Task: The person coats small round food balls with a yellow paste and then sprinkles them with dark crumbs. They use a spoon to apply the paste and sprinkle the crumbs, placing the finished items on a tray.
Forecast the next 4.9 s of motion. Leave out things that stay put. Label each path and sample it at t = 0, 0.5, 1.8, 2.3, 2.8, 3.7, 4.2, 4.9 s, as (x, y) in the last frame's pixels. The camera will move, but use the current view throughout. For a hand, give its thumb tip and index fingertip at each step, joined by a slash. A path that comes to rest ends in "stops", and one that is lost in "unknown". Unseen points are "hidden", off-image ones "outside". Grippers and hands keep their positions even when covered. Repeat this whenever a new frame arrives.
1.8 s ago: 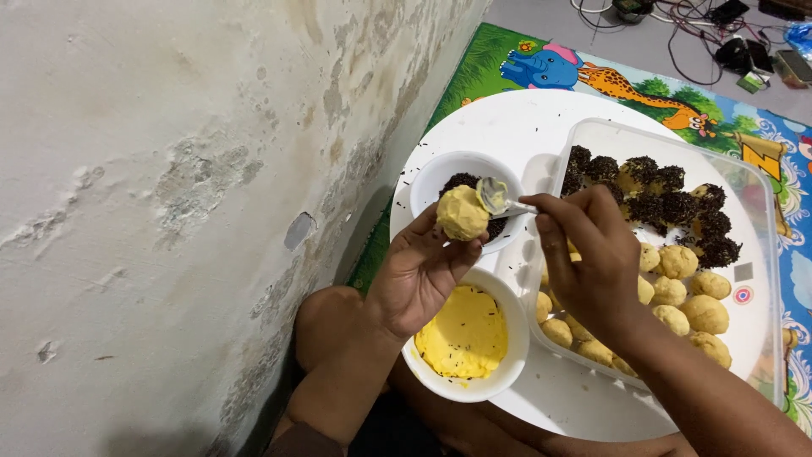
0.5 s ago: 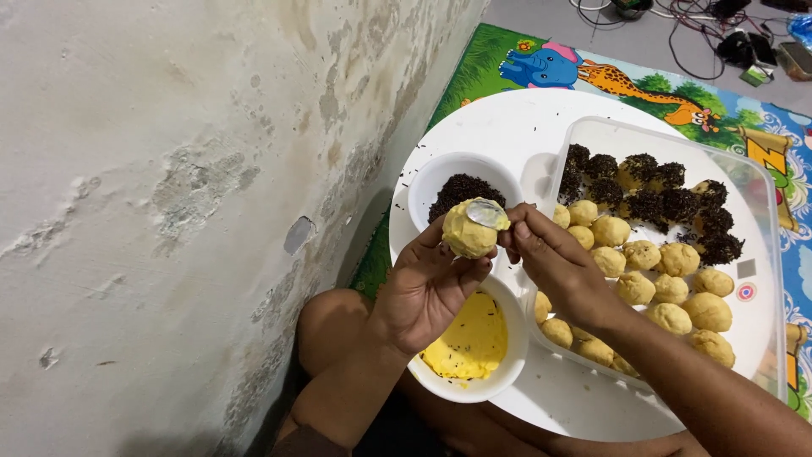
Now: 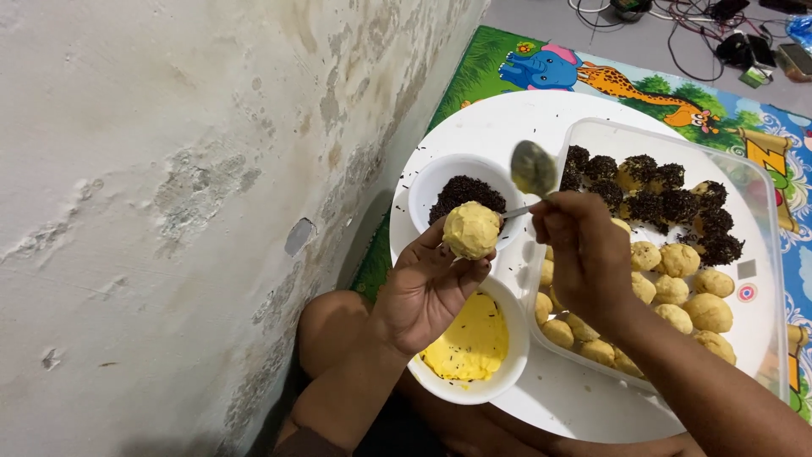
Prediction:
yellow dough ball: (471, 230) (462, 224) (467, 220) (444, 209) (454, 210) (467, 213) (456, 213) (448, 211)
metal spoon smeared with yellow paste: (544, 190) (494, 216) (506, 221) (516, 224) (520, 232) (516, 213) (506, 231) (506, 253)
left hand: (447, 251)/(461, 214) (444, 246)/(460, 210) (440, 229)/(453, 193) (422, 224)/(433, 187) (433, 227)/(440, 192) (442, 226)/(451, 194) (435, 230)/(442, 199) (431, 229)/(432, 201)
right hand: (560, 213)/(541, 208) (524, 235)/(502, 215) (540, 224)/(526, 259) (546, 218)/(530, 245) (550, 225)/(543, 250) (545, 216)/(542, 239) (539, 235)/(542, 260) (525, 268)/(539, 273)

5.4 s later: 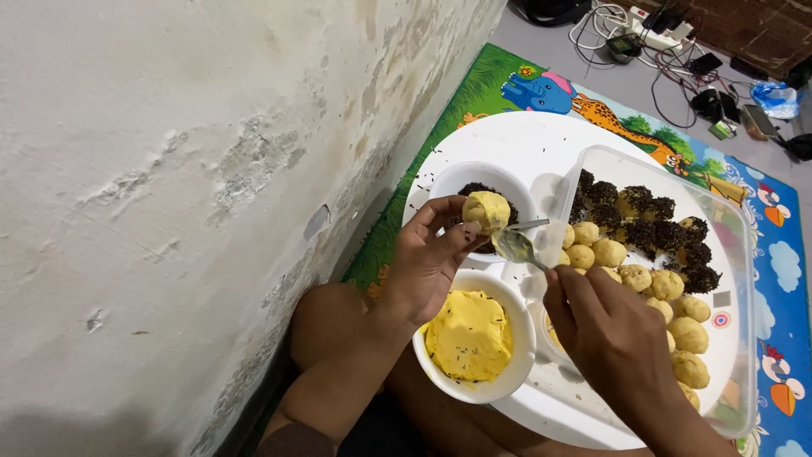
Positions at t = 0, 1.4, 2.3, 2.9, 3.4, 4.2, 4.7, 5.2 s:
yellow dough ball: (485, 212) (481, 206) (503, 227) (509, 238) (502, 234) (508, 238) (502, 230) (497, 221)
metal spoon smeared with yellow paste: (533, 260) (530, 261) (573, 222) (573, 214) (567, 233) (561, 219) (578, 238) (573, 237)
left hand: (472, 228)/(466, 202) (462, 222)/(461, 197) (470, 230)/(485, 206) (478, 240)/(494, 214) (473, 234)/(487, 210) (477, 239)/(494, 213) (471, 233)/(486, 210) (468, 229)/(484, 203)
right hand: (552, 277)/(565, 285) (547, 280)/(551, 277) (612, 238)/(598, 225) (602, 223)/(605, 211) (603, 223)/(612, 245) (609, 211)/(629, 253) (632, 229)/(661, 274) (615, 228)/(634, 266)

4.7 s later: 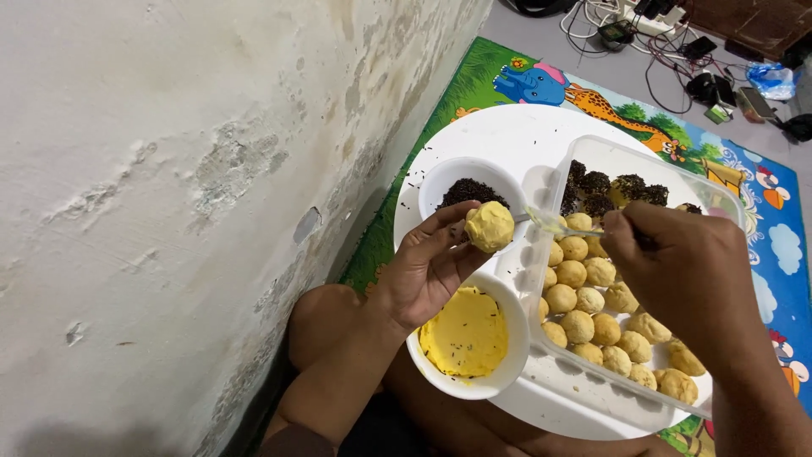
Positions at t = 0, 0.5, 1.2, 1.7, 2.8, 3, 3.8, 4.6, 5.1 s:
yellow dough ball: (488, 226) (483, 217) (473, 211) (457, 206) (480, 219) (477, 220) (478, 222) (473, 213) (464, 205)
metal spoon smeared with yellow paste: (565, 231) (561, 230) (551, 235) (505, 222) (527, 210) (523, 212) (546, 228) (530, 205) (536, 217)
left hand: (458, 230)/(473, 206) (455, 226)/(471, 199) (447, 224)/(459, 194) (448, 229)/(434, 199) (454, 234)/(462, 200) (459, 236)/(457, 201) (454, 231)/(461, 203) (452, 222)/(457, 199) (441, 214)/(450, 198)
right hand: (618, 220)/(648, 264) (601, 220)/(621, 257) (593, 225)/(611, 266) (532, 223)/(559, 251) (564, 196)/(590, 230) (558, 197)/(586, 228) (582, 204)/(606, 241) (561, 196)/(571, 217) (569, 213)/(585, 240)

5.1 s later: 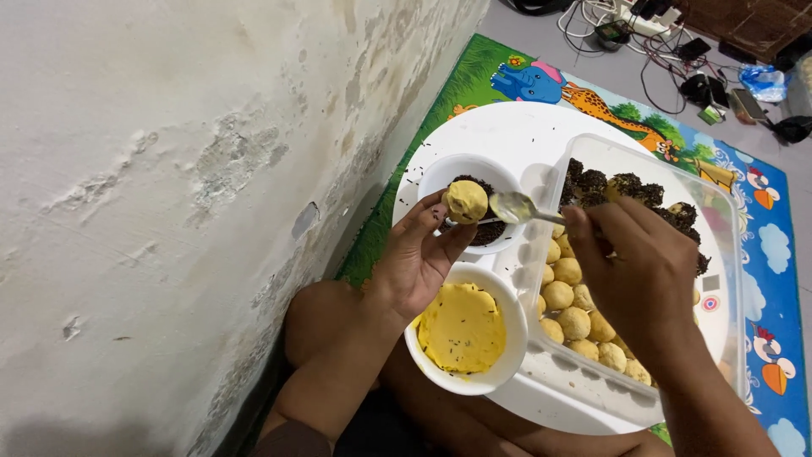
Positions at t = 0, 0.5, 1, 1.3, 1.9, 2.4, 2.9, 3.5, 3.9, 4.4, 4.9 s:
yellow dough ball: (464, 202) (457, 199) (459, 200) (466, 207) (466, 202) (461, 201) (463, 201) (458, 199) (460, 199) (457, 196) (450, 176)
metal spoon smeared with yellow paste: (537, 215) (525, 231) (528, 219) (510, 220) (506, 235) (495, 242) (496, 237) (495, 239) (503, 233) (504, 232) (498, 326)
left hand: (441, 211)/(451, 194) (436, 209)/(449, 191) (430, 212)/(448, 199) (433, 217)/(453, 204) (436, 213)/(452, 202) (430, 215)/(446, 197) (430, 220)/(447, 195) (427, 223)/(433, 193) (436, 222)/(433, 194) (437, 220)/(426, 194) (427, 186)/(427, 169)
right hand: (570, 211)/(585, 238) (555, 233)/(564, 248) (556, 221)/(557, 237) (535, 227)/(525, 237) (531, 237)/(522, 252) (521, 251)/(506, 279) (518, 249)/(499, 281) (511, 257)/(509, 276) (523, 253)/(518, 266) (529, 255)/(522, 266) (519, 334)/(523, 332)

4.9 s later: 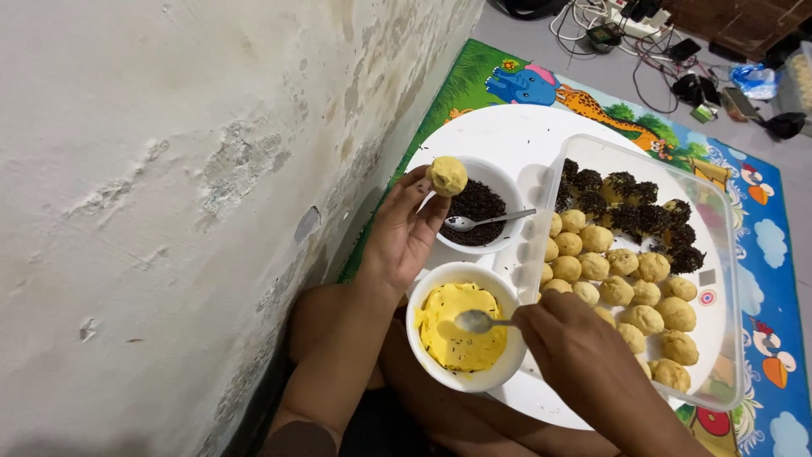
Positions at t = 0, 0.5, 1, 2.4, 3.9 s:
yellow dough ball: (447, 176) (458, 155) (465, 156) (457, 160) (479, 180)
metal sprinkle spoon: (490, 220) (486, 215) (493, 197) (499, 195) (548, 150)
left hand: (425, 186)/(424, 170) (432, 157)/(439, 145) (439, 161)/(446, 146) (431, 162)/(436, 149) (464, 181)/(460, 169)
right hand: (518, 328)/(522, 327) (519, 213)/(518, 206) (520, 210)/(517, 204) (502, 202)/(507, 202) (555, 157)/(559, 159)

